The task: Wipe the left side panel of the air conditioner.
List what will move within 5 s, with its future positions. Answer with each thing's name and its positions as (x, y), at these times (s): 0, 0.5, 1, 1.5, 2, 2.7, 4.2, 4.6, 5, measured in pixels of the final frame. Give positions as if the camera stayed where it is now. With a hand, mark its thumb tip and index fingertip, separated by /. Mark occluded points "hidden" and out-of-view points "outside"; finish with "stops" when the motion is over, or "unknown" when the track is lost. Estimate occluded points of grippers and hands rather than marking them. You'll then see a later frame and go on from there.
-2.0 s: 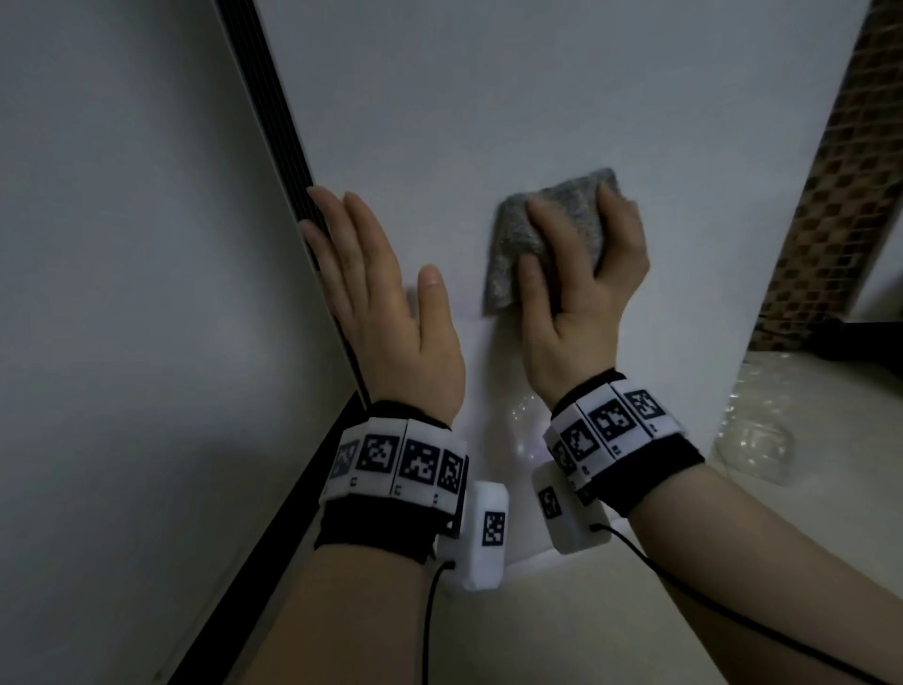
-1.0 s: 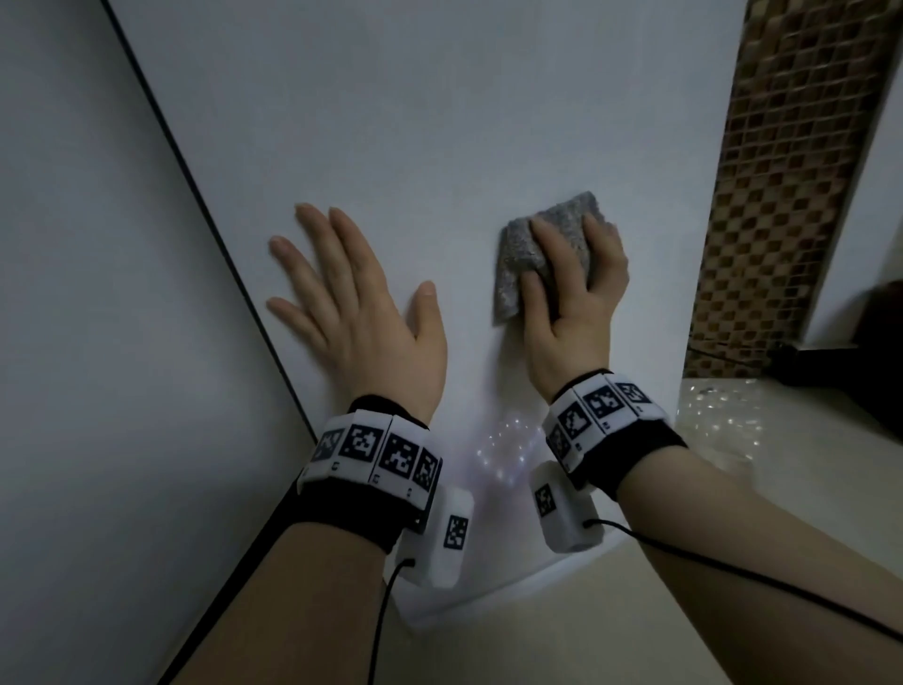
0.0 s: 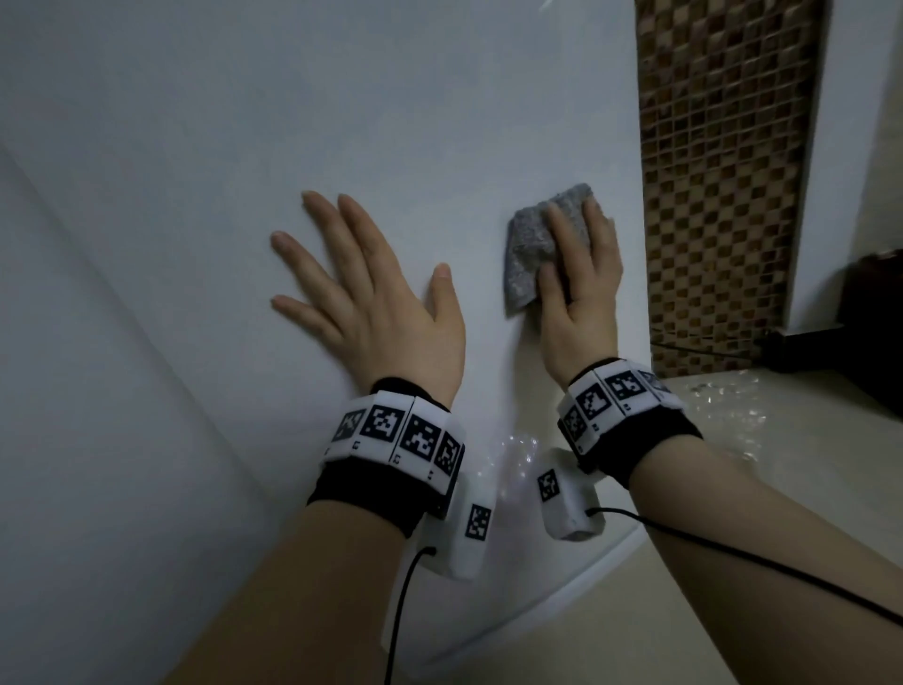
gray cleaning cloth: (549, 247) (592, 225) (593, 220) (601, 230) (576, 202) (581, 149) (528, 174) stops
left hand: (436, 268)/(333, 204) (458, 263)/(365, 192) (468, 250)/(381, 180) (454, 240)/(374, 164) (456, 194)/(375, 108) (448, 155)/(356, 60) (415, 178)/(330, 91) (392, 191)/(306, 108) (374, 205)/(287, 124)
right hand: (556, 260)/(564, 211) (575, 237)/(587, 196) (586, 240)/(601, 193) (578, 254)/(594, 202) (561, 228)/(572, 172) (565, 175)/(578, 116) (521, 196)/(521, 147) (517, 196)/(524, 141) (509, 193)/(518, 137)

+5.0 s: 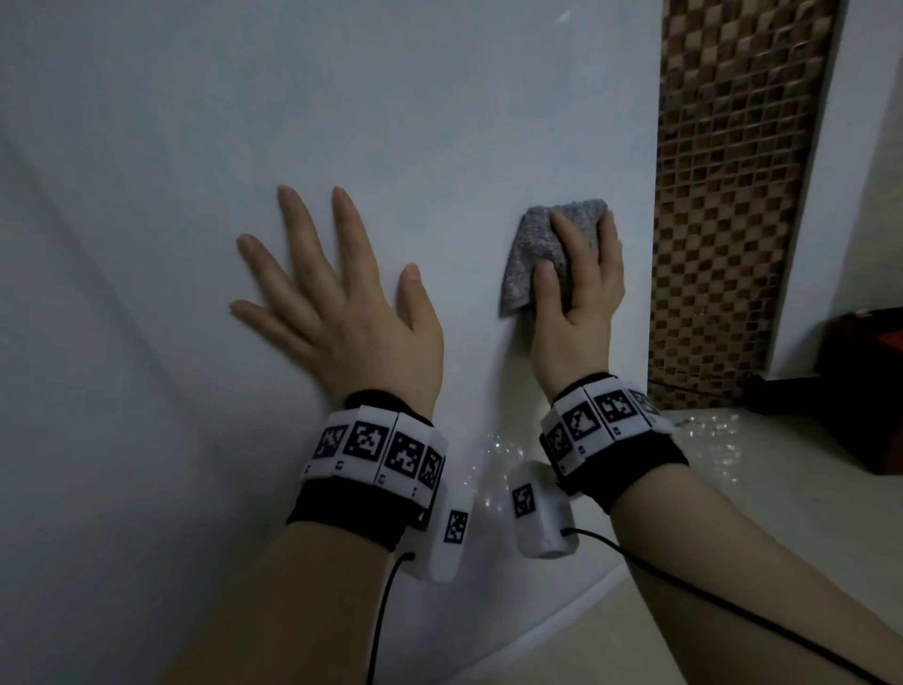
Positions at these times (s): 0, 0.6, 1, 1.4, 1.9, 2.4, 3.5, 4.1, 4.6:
gray cleaning cloth: (556, 254) (497, 281) (511, 281) (473, 303) (435, 328) (455, 331) (371, 365) (365, 361) (333, 372)
left hand: (409, 277)/(335, 203) (366, 294)/(282, 228) (347, 305)/(266, 242) (321, 320)/(239, 261) (292, 338)/(215, 283) (255, 362)/(181, 314) (203, 393)/(147, 344) (195, 399)/(157, 347) (194, 406)/(162, 351)
right hand: (533, 269)/(546, 221) (492, 296)/(499, 252) (487, 299)/(497, 256) (447, 326)/(456, 282) (430, 349)/(429, 306) (425, 354)/(431, 308) (356, 388)/(351, 346) (347, 382)/(349, 339) (327, 391)/(328, 349)

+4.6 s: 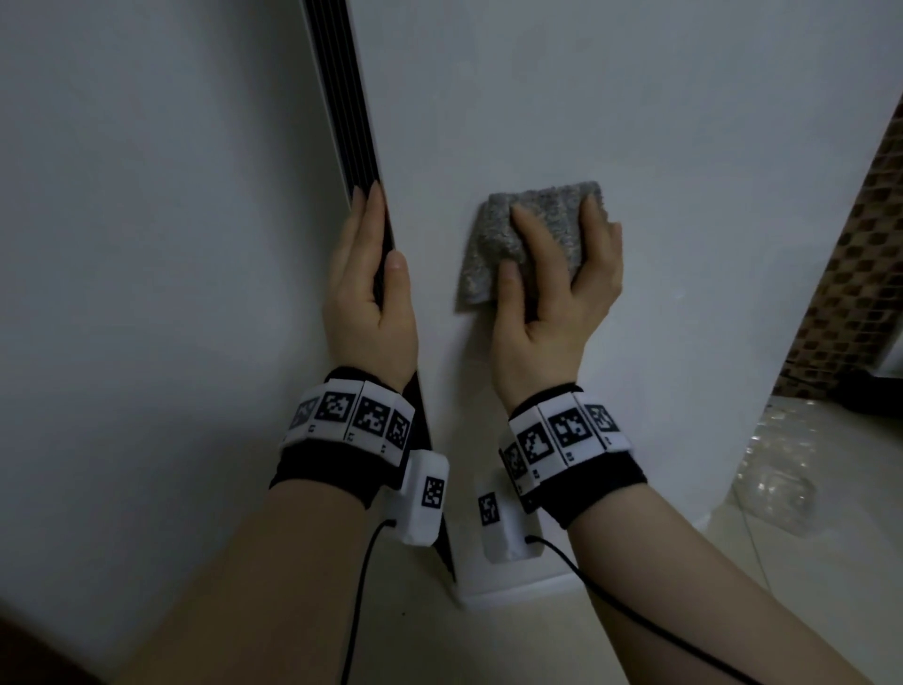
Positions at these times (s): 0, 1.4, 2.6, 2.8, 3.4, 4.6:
gray cleaning cloth: (533, 240) (469, 219) (562, 181) (612, 170) (655, 164) (695, 148)
left hand: (388, 254)/(366, 193) (375, 250)/(360, 197) (415, 212)/(363, 134) (432, 209)/(379, 126) (486, 200)/(433, 109) (593, 165)/(533, 51)
right hand: (522, 260)/(534, 215) (462, 242)/(457, 199) (542, 207)/(551, 158) (578, 195)/(593, 141) (632, 187)/(645, 136) (688, 164)/(716, 108)

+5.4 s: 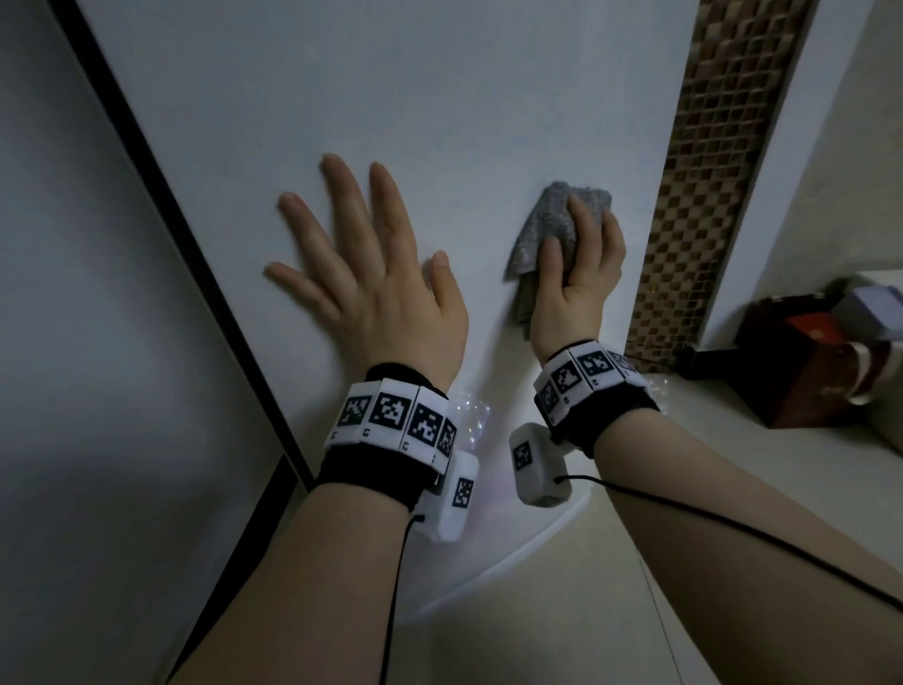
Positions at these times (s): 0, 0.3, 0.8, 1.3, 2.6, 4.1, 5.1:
gray cleaning cloth: (560, 240) (576, 233) (569, 230) (606, 221) (611, 233) (647, 173) (629, 171)
left hand: (442, 261)/(371, 174) (468, 252)/(396, 170) (496, 245)/(433, 163) (504, 237)/(436, 162) (545, 227)/(489, 153) (537, 192)/(486, 109) (515, 185)/(455, 99)
right hand: (542, 245)/(558, 209) (564, 235)/(579, 197) (552, 245)/(568, 202) (599, 219)/(614, 186) (607, 236)/(622, 201) (643, 172)/(661, 140) (621, 170)/(634, 135)

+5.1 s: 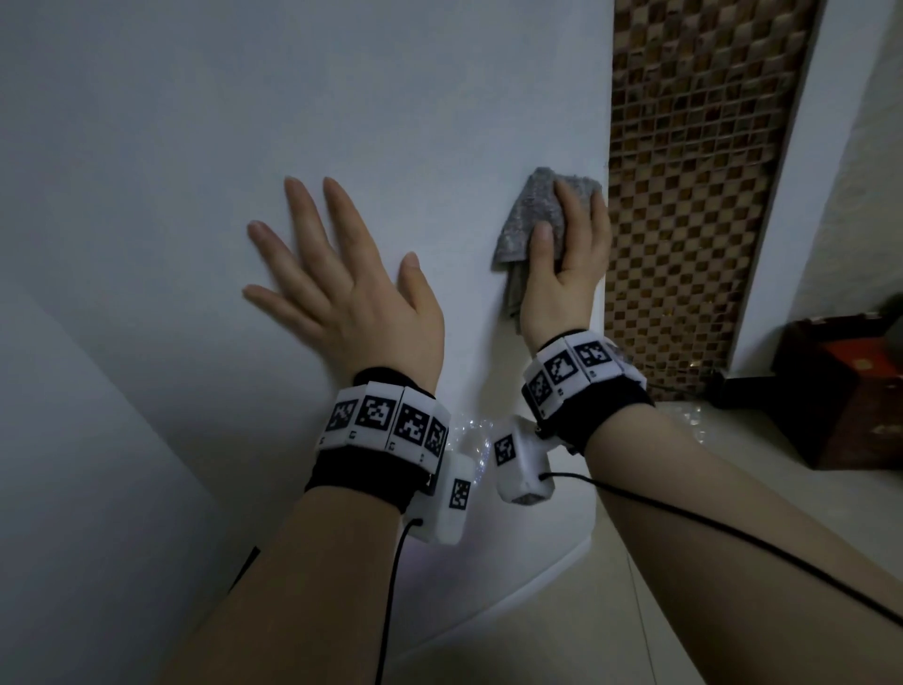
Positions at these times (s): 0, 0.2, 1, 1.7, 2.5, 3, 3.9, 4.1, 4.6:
gray cleaning cloth: (547, 229) (524, 234) (503, 233) (467, 230) (383, 247) (390, 237) (290, 285) (293, 265) (227, 298)
left hand: (409, 260)/(325, 192) (399, 265)/(310, 198) (351, 271)/(259, 201) (294, 276)/(196, 213) (208, 287)/(112, 222) (150, 300)/(27, 256) (82, 329)/(23, 271) (77, 333)/(27, 272) (78, 343)/(47, 289)
right hand: (536, 229)/(552, 191) (512, 242)/(528, 198) (489, 235)/(503, 195) (439, 246)/(453, 199) (372, 265)/(381, 214) (373, 256)/(390, 214) (278, 303)/(283, 258) (266, 292)/(274, 248) (213, 322)/(210, 278)

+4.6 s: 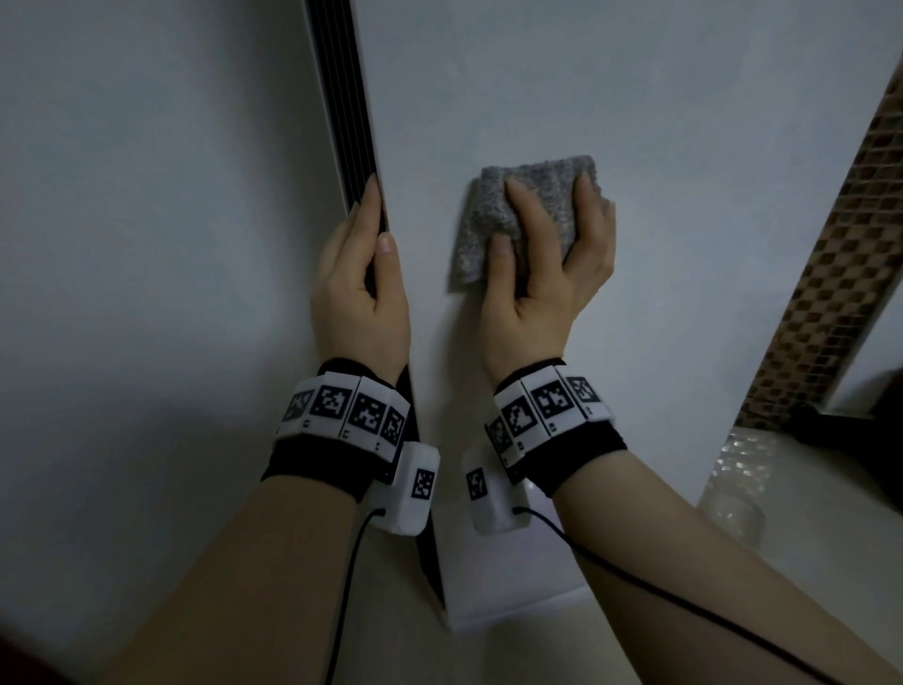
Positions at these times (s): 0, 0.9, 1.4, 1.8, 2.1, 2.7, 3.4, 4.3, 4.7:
gray cleaning cloth: (525, 219) (481, 207) (498, 158) (508, 139) (547, 126) (612, 138) (704, 129) (735, 121) (792, 109)
left hand: (377, 239)/(361, 184) (368, 247)/(351, 190) (369, 218)/(350, 159) (377, 201)/(363, 140) (383, 183)/(357, 118) (438, 170)/(395, 84) (542, 168)/(501, 68) (637, 148)/(580, 48) (671, 125)/(611, 25)
right hand: (502, 241)/(514, 198) (450, 237)/(447, 196) (478, 190)/(477, 143) (478, 165)/(482, 117) (510, 153)/(516, 104) (586, 150)/(606, 109) (679, 139)/(705, 93) (729, 131)/(748, 80) (777, 113)/(800, 69)

